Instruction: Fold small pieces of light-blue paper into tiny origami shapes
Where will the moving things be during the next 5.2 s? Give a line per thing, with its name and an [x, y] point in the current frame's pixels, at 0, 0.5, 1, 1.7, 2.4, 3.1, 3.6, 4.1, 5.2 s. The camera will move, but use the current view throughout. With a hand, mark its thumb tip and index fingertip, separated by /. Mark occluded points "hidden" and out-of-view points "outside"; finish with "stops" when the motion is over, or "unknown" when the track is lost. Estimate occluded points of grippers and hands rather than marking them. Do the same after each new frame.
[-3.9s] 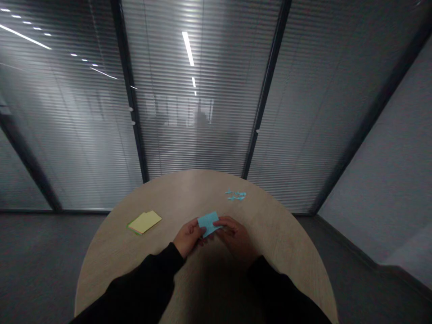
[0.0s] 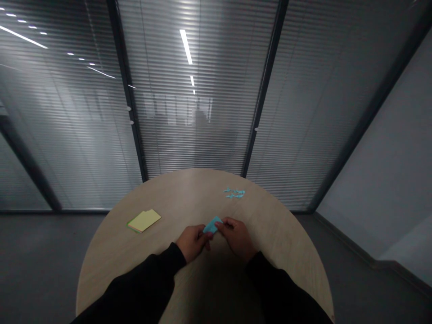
left hand: [212, 232]/[212, 240] [212, 233]/[212, 240] [213, 237]/[211, 245] [211, 230]/[210, 240] [205, 221]/[203, 223] [206, 223]/[205, 223] [206, 224]/[206, 215] [206, 224]/[201, 218] [209, 228]/[205, 215]
right hand: [216, 223]/[216, 230] [211, 232]/[212, 237] [230, 213]/[229, 219] [218, 224]/[218, 229] [218, 221]/[216, 217] [213, 228]/[214, 228] [210, 229]/[214, 233] [218, 222]/[222, 220] [213, 228]/[214, 223]

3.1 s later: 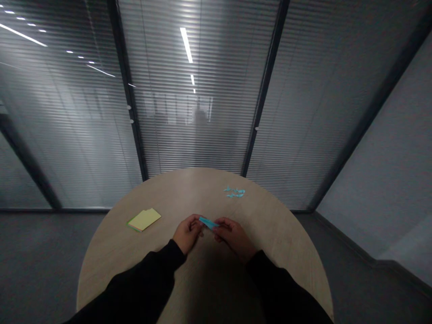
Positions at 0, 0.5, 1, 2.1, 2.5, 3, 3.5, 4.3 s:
left hand: [206, 222]/[205, 222] [206, 223]/[206, 214] [206, 223]/[201, 217] [209, 227]/[205, 214] [209, 229]/[206, 219] [205, 221]/[201, 218] [212, 231]/[210, 226] [209, 227]/[208, 226]
right hand: [213, 227]/[213, 227] [210, 228]/[214, 232] [218, 221]/[222, 219] [213, 227]/[214, 222] [213, 227]/[212, 229] [212, 226]/[211, 228] [213, 224]/[212, 225] [212, 226]/[211, 219]

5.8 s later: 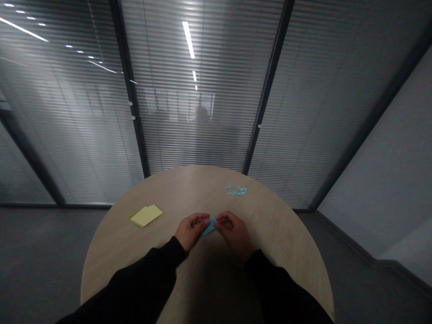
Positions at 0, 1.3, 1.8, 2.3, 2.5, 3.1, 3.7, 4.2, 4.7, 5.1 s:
light-blue origami paper: [211, 226] [211, 215] [212, 220] stops
left hand: [210, 221]/[209, 218] [210, 220]/[208, 221] [213, 226]/[212, 226] [216, 230]/[216, 231] [214, 228]/[213, 232] [211, 226]/[211, 228] [209, 221]/[209, 225] [210, 222]/[207, 226] [211, 224]/[210, 228] [211, 224]/[210, 228]

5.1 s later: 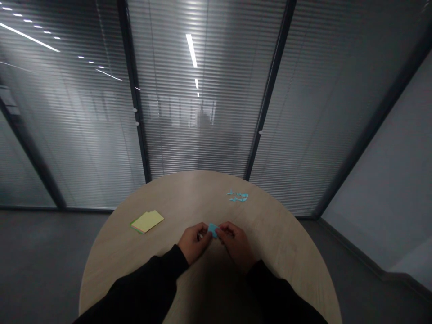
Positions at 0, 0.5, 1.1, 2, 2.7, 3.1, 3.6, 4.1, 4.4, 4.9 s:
right hand: [216, 229]/[217, 233] [214, 229]/[215, 234] [216, 226]/[216, 233] [214, 230]/[213, 227] [214, 231]/[212, 228] [214, 231]/[212, 231] [216, 232]/[214, 232] [216, 234]/[210, 235] [215, 237]/[209, 235] [214, 239]/[209, 237]

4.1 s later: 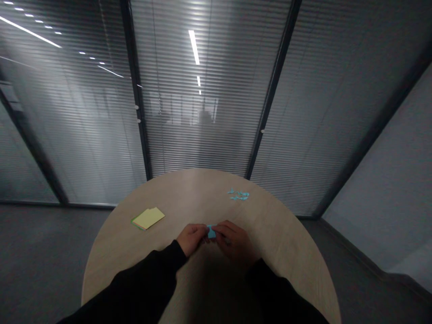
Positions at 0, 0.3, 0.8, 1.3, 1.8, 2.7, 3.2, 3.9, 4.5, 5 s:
right hand: [217, 232]/[211, 232] [215, 235]/[209, 232] [214, 236]/[210, 234] [216, 233]/[210, 233] [218, 231]/[212, 230] [219, 232]/[216, 232] [213, 230]/[214, 228] [215, 229]/[216, 226] [214, 230]/[215, 224] [213, 230]/[212, 224]

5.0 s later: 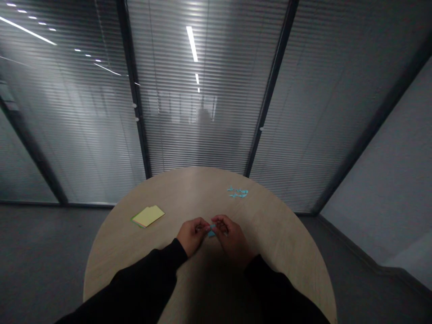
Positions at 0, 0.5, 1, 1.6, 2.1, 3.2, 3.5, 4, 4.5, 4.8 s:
light-blue origami paper: [211, 230] [213, 220] [215, 217] [214, 219] stops
left hand: [211, 226]/[210, 231] [211, 223]/[209, 214] [212, 225]/[209, 219] [212, 223]/[210, 221] [212, 225]/[208, 224] [218, 225]/[214, 227] [214, 223]/[211, 227] [216, 226]/[214, 229] [215, 225]/[212, 233] [216, 226]/[213, 233]
right hand: [213, 227]/[212, 221] [216, 225]/[214, 223] [216, 224]/[215, 225] [215, 223]/[216, 224] [217, 222]/[218, 223] [219, 222]/[222, 221] [219, 224]/[220, 218] [218, 224]/[218, 224] stops

